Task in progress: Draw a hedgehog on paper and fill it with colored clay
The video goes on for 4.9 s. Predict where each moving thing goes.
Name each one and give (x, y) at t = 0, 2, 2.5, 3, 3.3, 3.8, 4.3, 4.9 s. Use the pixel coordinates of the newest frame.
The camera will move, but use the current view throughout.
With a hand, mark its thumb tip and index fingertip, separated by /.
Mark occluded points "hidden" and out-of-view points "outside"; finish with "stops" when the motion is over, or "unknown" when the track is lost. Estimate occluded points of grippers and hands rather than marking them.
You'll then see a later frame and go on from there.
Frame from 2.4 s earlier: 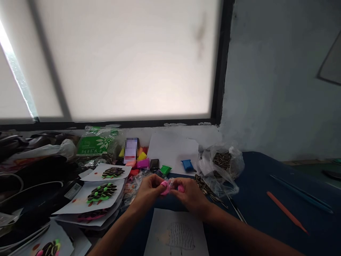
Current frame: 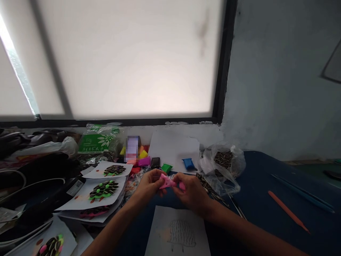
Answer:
clear plastic packet of pink clay: (167, 182) (159, 177) (160, 179) (159, 183) (159, 185) (155, 188) stops
lump of pink clay: (182, 186) (179, 182) (184, 184) (184, 192) (176, 188) (184, 192) (175, 206) (179, 234)
left hand: (168, 176)/(169, 174) (161, 172)/(160, 170) (157, 174)/(155, 170) (159, 175)/(157, 171) (160, 179)/(164, 171) (187, 189)/(186, 195) (182, 204)/(176, 206) (188, 220)/(181, 233)
right hand: (172, 186)/(172, 187) (170, 185)/(177, 188) (175, 168)/(177, 182) (173, 185)/(169, 183) (171, 195)/(165, 182) (177, 193)/(174, 172) (174, 208)/(179, 214) (174, 219)/(176, 227)

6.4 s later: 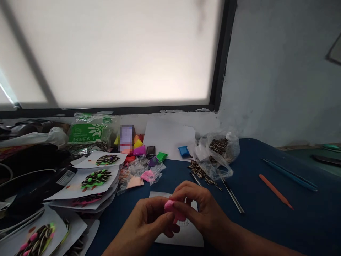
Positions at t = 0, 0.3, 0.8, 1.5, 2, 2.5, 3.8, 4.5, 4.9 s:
lump of pink clay: (174, 210) (173, 210) (174, 217) (175, 215) (172, 221) (171, 221) (167, 209) stops
left hand: (184, 209)/(185, 216) (177, 198)/(179, 222) (181, 206)/(184, 216) (181, 207)/(182, 211) (180, 209)/(180, 221) (184, 225)/(177, 222) (182, 216)/(174, 212) (178, 213)/(176, 206) (178, 209)/(177, 206)
right hand: (170, 202)/(166, 209) (172, 201)/(169, 191) (170, 206)/(169, 199) (174, 200)/(172, 198) (171, 209)/(169, 215) (168, 211)/(165, 210) (171, 199)/(174, 210) (170, 206)/(178, 217) (171, 200)/(176, 210)

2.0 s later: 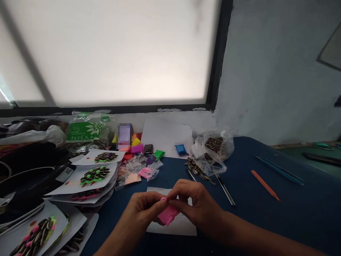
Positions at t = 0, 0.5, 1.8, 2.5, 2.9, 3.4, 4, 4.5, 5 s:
lump of pink clay: (168, 212) (166, 213) (163, 201) (164, 201) (163, 199) (161, 199) (164, 205) (161, 204) (159, 200)
left hand: (175, 200)/(175, 212) (179, 216)/(172, 214) (176, 206)/(169, 204) (173, 205)/(172, 199) (173, 201)/(172, 199) (171, 197)/(169, 198) (175, 203)/(171, 203) (174, 215)/(170, 203) (175, 206)/(168, 203)
right hand: (166, 202)/(165, 207) (164, 204)/(161, 202) (167, 192)/(170, 203) (165, 199)/(174, 209) (166, 193)/(172, 203) (169, 189)/(168, 201) (164, 201)/(168, 208) (163, 203)/(166, 211) (161, 206)/(163, 215)

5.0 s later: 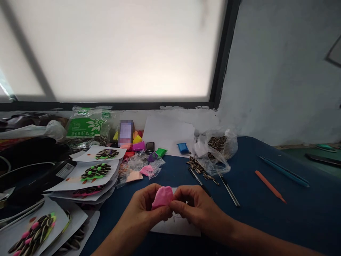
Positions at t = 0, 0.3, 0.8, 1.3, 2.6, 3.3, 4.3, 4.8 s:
lump of pink clay: (163, 198) (165, 198) (165, 199) (167, 200) (169, 199) (169, 198) (175, 205) (175, 207)
left hand: (180, 205)/(171, 202) (173, 193)/(170, 200) (174, 194)/(171, 199) (176, 197)/(171, 199) (182, 206)/(177, 202) (175, 197)/(174, 204) (180, 205)/(173, 206) (176, 196)/(168, 205)
right hand: (165, 205)/(167, 214) (167, 202)/(172, 209) (167, 198)/(169, 203) (169, 193)/(170, 204) (169, 192)/(174, 197) (173, 186)/(171, 202) (170, 197)/(164, 190) (168, 199)/(170, 207)

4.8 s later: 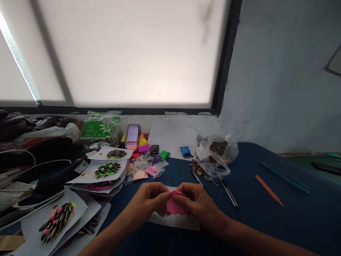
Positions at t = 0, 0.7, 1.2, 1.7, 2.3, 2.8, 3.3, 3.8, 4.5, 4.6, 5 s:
lump of pink clay: (177, 203) (182, 199) (180, 202) (179, 205) (180, 208) (182, 210) (179, 207) (178, 206) (177, 206) (177, 205) (180, 194)
left hand: (178, 192)/(171, 202) (183, 207)/(177, 200) (182, 199)/(179, 206) (183, 194)/(179, 208) (182, 195)/(180, 211) (186, 196)/(182, 214) (183, 195)/(179, 208) (182, 192)/(178, 207) (180, 189)/(178, 206) (180, 189)/(177, 207) (183, 192)/(181, 194)
right hand: (171, 194)/(173, 203) (178, 190)/(178, 199) (178, 192)/(175, 203) (179, 192)/(173, 202) (179, 196)/(170, 199) (179, 199)/(170, 200) (178, 199)/(175, 202) (179, 198)/(170, 198) (179, 192)/(179, 209) (179, 192)/(177, 206) (183, 183)/(182, 195)

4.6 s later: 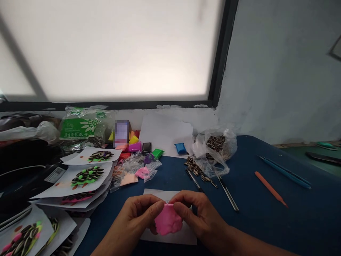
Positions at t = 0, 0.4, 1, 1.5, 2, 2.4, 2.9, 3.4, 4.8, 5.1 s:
lump of pink clay: (168, 219) (172, 205) (175, 213) (178, 215) (178, 218) (178, 219) (176, 220) (177, 226) (175, 224) (173, 218)
left hand: (171, 201)/(169, 219) (175, 205)/(174, 202) (178, 213)/(177, 210) (175, 210)/(182, 211) (172, 209)/(176, 231) (175, 211)/(179, 224) (170, 209)/(175, 214) (170, 214)/(176, 225) (175, 209)/(171, 222) (174, 211)/(169, 214)
right hand: (170, 203)/(169, 218) (175, 192)/(174, 204) (170, 199)/(172, 211) (171, 198)/(170, 209) (169, 201)/(169, 212) (168, 202)/(168, 213) (168, 204)/(171, 211) (168, 207)/(170, 215) (168, 206)/(161, 214) (169, 202)/(164, 198)

